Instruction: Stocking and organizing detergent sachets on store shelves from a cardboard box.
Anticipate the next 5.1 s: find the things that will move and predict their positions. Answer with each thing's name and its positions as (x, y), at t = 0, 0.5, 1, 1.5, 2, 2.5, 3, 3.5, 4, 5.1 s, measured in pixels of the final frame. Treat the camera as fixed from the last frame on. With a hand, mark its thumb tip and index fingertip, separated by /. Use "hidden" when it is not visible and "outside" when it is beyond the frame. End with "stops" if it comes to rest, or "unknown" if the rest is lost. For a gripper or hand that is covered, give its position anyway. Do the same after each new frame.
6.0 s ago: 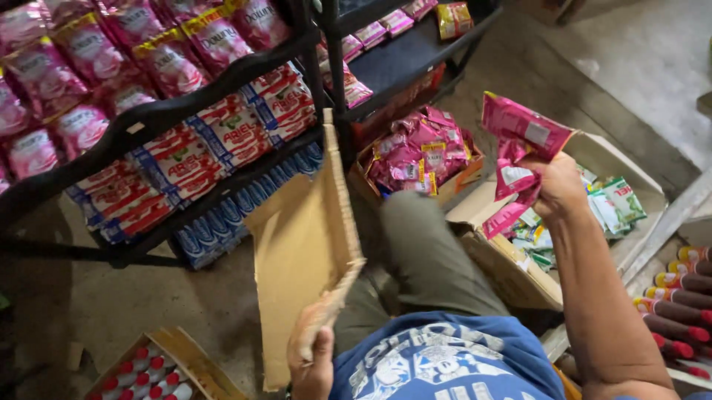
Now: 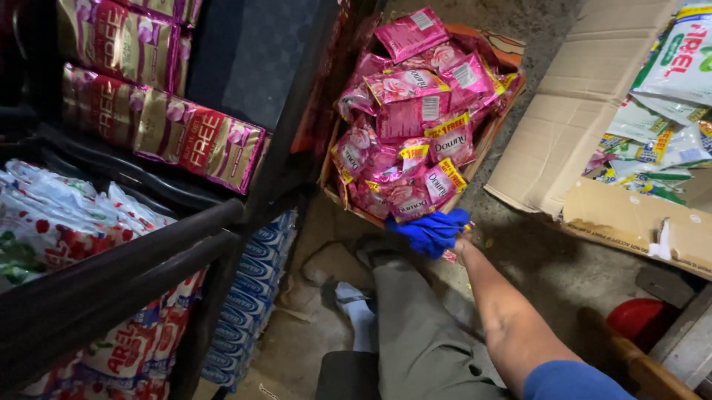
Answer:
single pink Downy sachet: (452, 251) (476, 259) (434, 326) outside outside outside outside outside hidden hidden
right hand: (439, 234)/(438, 226) (463, 259)/(470, 255) (441, 340)/(426, 305) outside outside outside outside outside outside outside

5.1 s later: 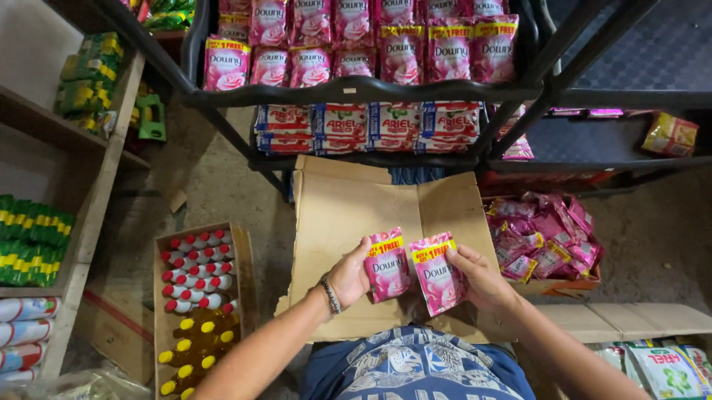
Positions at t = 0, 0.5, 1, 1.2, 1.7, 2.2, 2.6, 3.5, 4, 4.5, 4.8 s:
bunch of pink Downy sachets: (409, 269) (407, 268) (405, 270) (407, 272) (410, 277) (407, 275) (417, 266) (418, 250) (413, 217) (366, 24) (360, 63)
left hand: (366, 235)/(385, 239) (376, 239)/(391, 242) (372, 240)/(400, 233) (385, 247)/(406, 246) (386, 248)/(407, 256) (384, 245)/(401, 251) (407, 258)/(407, 267) (408, 257)/(406, 247) (399, 225)/(402, 215) (337, 29)/(341, 19) (334, 65)/(335, 59)
right hand: (448, 251)/(442, 252) (424, 250)/(420, 250) (417, 249)/(412, 250) (415, 252)/(411, 248) (420, 261)/(413, 259) (421, 258)/(413, 261) (435, 248)/(425, 248) (434, 248)/(421, 238) (433, 223)/(422, 199) (374, 33)/(384, 20) (363, 64)/(372, 58)

